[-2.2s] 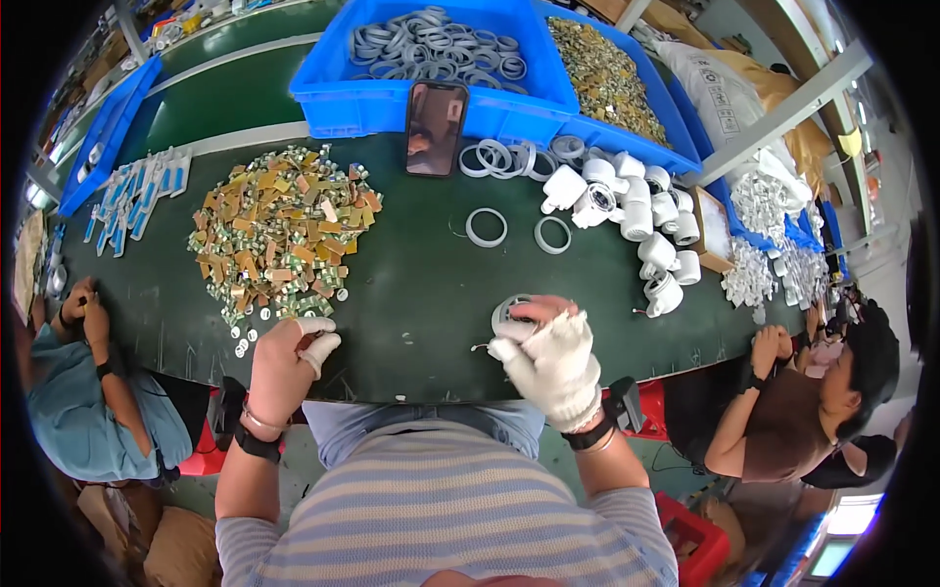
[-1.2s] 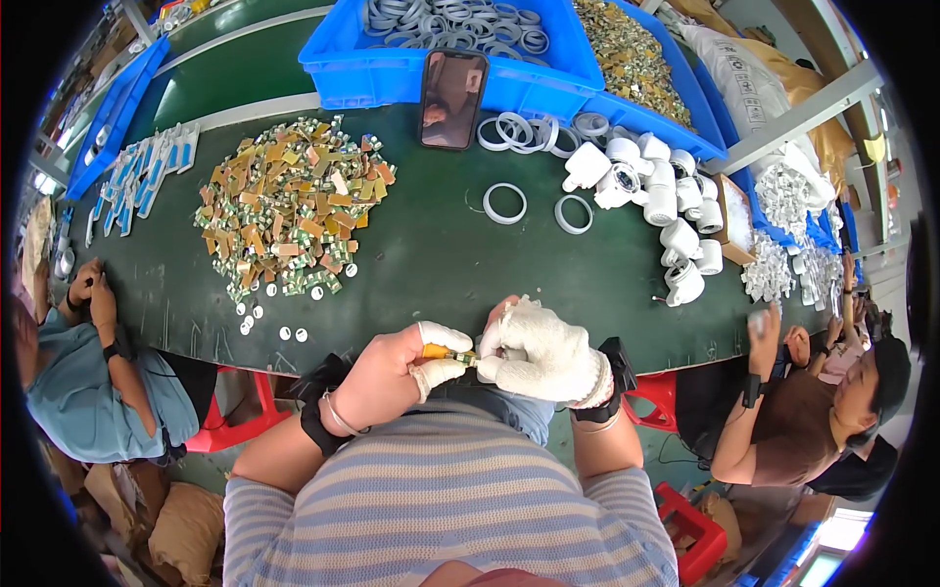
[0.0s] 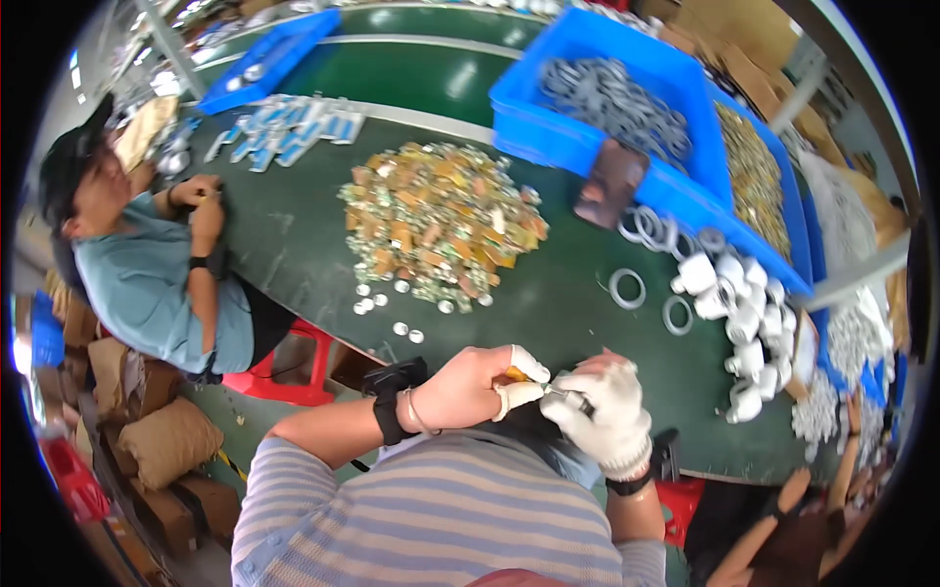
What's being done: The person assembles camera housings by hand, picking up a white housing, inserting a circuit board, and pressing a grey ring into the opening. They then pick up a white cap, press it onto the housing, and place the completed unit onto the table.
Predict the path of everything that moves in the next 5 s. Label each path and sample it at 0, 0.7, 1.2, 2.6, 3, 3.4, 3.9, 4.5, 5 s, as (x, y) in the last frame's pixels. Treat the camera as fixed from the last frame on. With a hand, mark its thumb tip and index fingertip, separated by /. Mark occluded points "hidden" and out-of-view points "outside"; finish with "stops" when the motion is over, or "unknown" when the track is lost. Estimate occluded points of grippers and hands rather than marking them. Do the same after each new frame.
white camera housing: (576, 399) (240, 184) stops
white camera housing: (745, 404) (746, 397) (539, 357) (509, 376) (511, 378) (507, 336) (547, 355) (539, 361) (539, 363)
grey plastic ring: (677, 314) (677, 314) (677, 314) (561, 365) (561, 369) (571, 366) (547, 382) stops
left hand: (534, 397)/(538, 380) (453, 333)/(448, 279) (520, 349)/(539, 321) (489, 396)/(523, 365) (489, 399)/(523, 366) (495, 332)/(507, 302) (522, 396)/(537, 320) (519, 424)/(531, 321) (519, 423)/(533, 328)
right hand: (547, 409)/(562, 389) (741, 389)/(750, 399) (583, 371)/(600, 334) (546, 407)/(549, 386) (546, 408)/(550, 395) (578, 393)/(572, 375) (565, 403)/(571, 381) (564, 408)/(572, 387) (558, 401)/(567, 380)

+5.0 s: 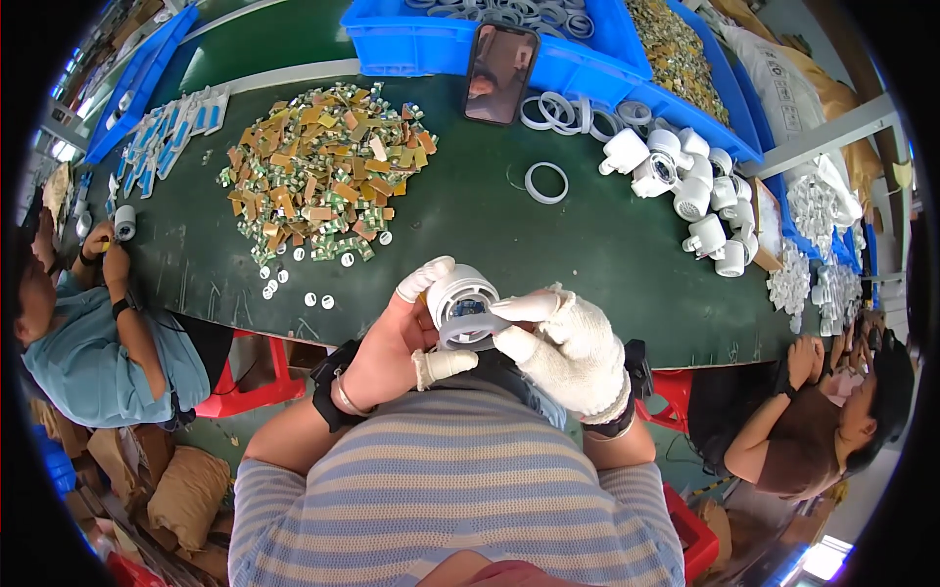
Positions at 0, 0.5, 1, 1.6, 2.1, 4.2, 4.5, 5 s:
white camera housing: (463, 301) (463, 336) (569, 293) (578, 284) (550, 326) hidden (265, 268) (128, 211)
grey plastic ring: (474, 329) (462, 344) (563, 285) (579, 268) hidden hidden hidden hidden
small circuit board: hidden hidden hidden (488, 289) (515, 324) (493, 339) (364, 291) (163, 199)
left hand: (466, 371)/(449, 261) (481, 386)/(492, 306) (310, 253)/(323, 238) (464, 298)/(477, 268) (485, 343)/(492, 316) (464, 345)/(468, 331) (210, 264)/(208, 247) (120, 493)/(325, 388)
right hand: (498, 339)/(501, 313) (452, 341)/(471, 296) (577, 265)/(585, 254) (564, 307)/(566, 300) (518, 330)/(525, 328) (481, 349)/(496, 335) (673, 278)/(689, 262) (743, 276)/(755, 285)

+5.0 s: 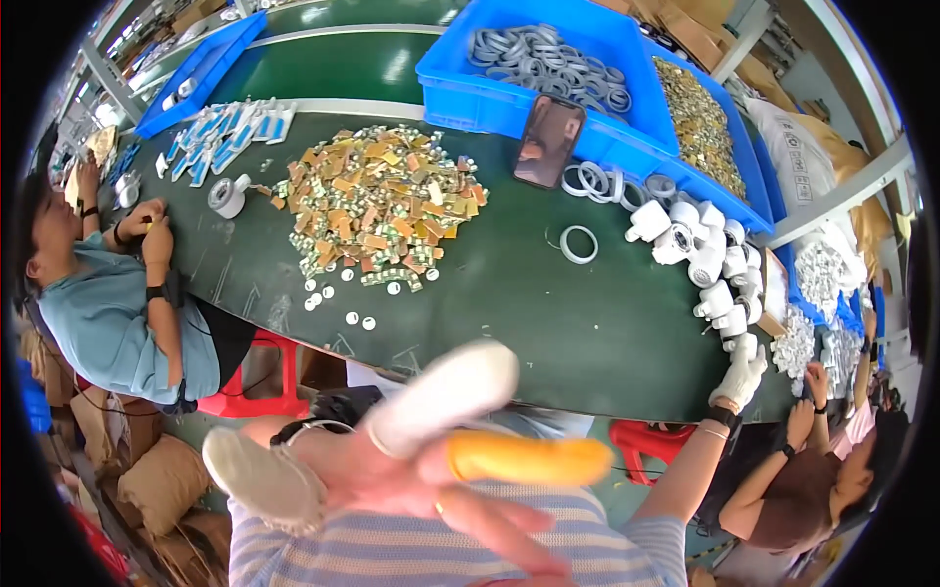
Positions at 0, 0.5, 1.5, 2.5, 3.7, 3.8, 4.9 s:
white camera housing: (743, 348) (620, 342) (500, 355) (507, 320) (501, 359) (524, 347) (551, 386)
grey plastic ring: (579, 244) (579, 244) (562, 323) (515, 351) (496, 370) (530, 363) hidden
left hand: (162, 418)/(435, 335) (443, 311)/(476, 302) (480, 378)/(516, 320) (470, 335)/(496, 282) (505, 410)/(525, 335) (491, 403)/(490, 308) (496, 354)/(502, 332)
right hand: (747, 336)/(759, 345) (639, 375)/(648, 311) (600, 333)/(581, 325) (541, 367)/(539, 345) (489, 356)/(509, 322) (519, 335)/(529, 315) (544, 363)/(547, 358)

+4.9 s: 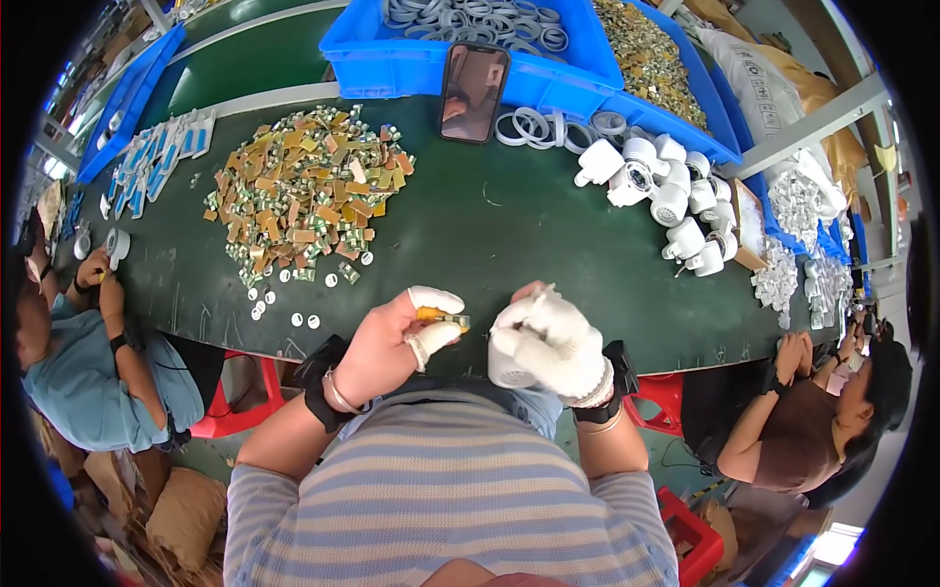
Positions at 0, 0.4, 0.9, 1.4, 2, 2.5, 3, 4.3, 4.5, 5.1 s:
white camera housing: (513, 361) (510, 365) (511, 367) hidden hidden (116, 252) stops
white camera housing: (684, 239) (684, 239) (684, 239) (684, 239) (684, 239) (607, 276) (414, 307) (437, 289) (449, 306) (448, 306)
small circuit board: (455, 320) (465, 352) (467, 349) (462, 347) hidden hidden hidden hidden hidden hidden
left hand: (449, 333)/(452, 308) (460, 370)/(463, 345) (458, 362)/(462, 341) (454, 362)/(459, 344) (200, 247)/(166, 210) (436, 336)/(442, 277) (405, 300)/(426, 270) (410, 306)/(429, 251) (452, 377)/(439, 262) (461, 380)/(438, 263)
right hand: (501, 337)/(503, 331) (492, 348)/(495, 340) (484, 359)/(491, 346) (473, 354)/(478, 347) (597, 262)/(605, 244) (574, 288)/(622, 248) (513, 133)/(531, 124) (491, 343)/(479, 336) (492, 319)/(486, 304) (477, 320)/(473, 303)

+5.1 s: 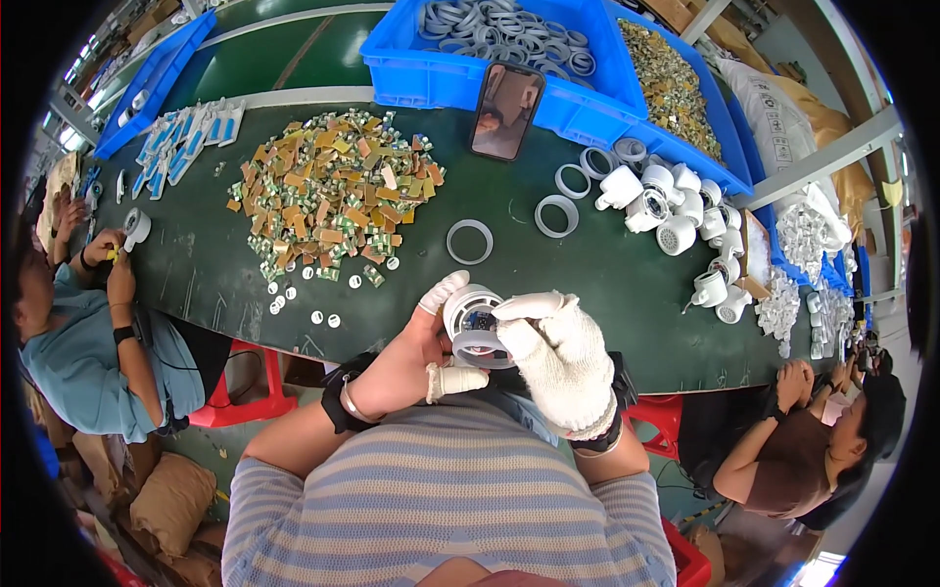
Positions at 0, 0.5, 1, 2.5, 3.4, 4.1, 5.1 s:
white camera housing: (474, 316) (483, 333) (541, 321) (511, 358) (501, 345) (495, 338) (184, 180)
white camera housing: (648, 210) (648, 210) (648, 210) (648, 210) (648, 210) (648, 210) (636, 238)
grey plastic ring: (483, 348) (492, 347) (551, 323) hidden hidden hidden hidden
left hand: (479, 388)/(465, 274) (490, 387)/(493, 303) (422, 328)/(422, 279) (463, 367)/(469, 346) (466, 372)/(471, 351) (457, 366)/(460, 349) (382, 316)/(380, 270)
right hand: (505, 331)/(501, 314) (479, 345)/(497, 294) (535, 285)/(547, 289) (496, 363)/(499, 357) (495, 360)/(499, 357) (479, 360)/(485, 351) (609, 247)/(640, 225)

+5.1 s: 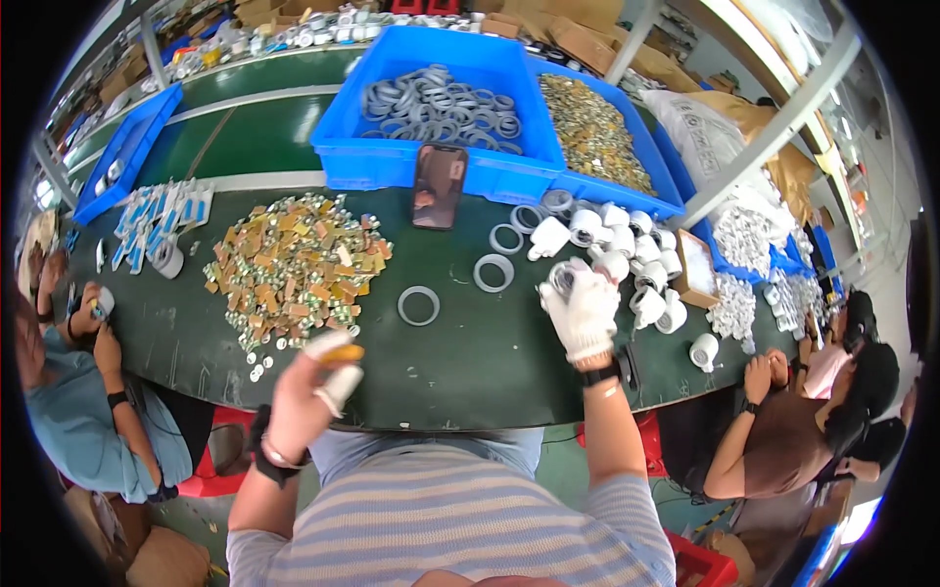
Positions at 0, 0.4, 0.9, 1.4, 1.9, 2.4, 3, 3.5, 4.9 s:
white camera housing: (570, 279) (396, 367) (387, 389) (401, 381) (400, 397) (402, 354) (419, 365) (421, 397) (491, 345)
grey plastic ring: (419, 305) (419, 305) (440, 343) (450, 374) (442, 394) (432, 396) (431, 393) (427, 408) (500, 342)
left hand: (350, 375)/(344, 336) (392, 373)/(395, 332) (391, 420)/(410, 360) (402, 414)/(426, 365) (400, 433)/(425, 393) (390, 384)/(398, 322) (431, 429)/(409, 335) (446, 436)/(443, 366) (324, 360)/(315, 345)
right hand: (546, 291)/(573, 266) (413, 389)/(417, 332) (442, 379)/(437, 370) (466, 415)/(459, 399) (463, 423)/(453, 399) (457, 412)/(454, 394) (455, 398)/(449, 379) (418, 400)/(429, 359) (481, 380)/(484, 373)

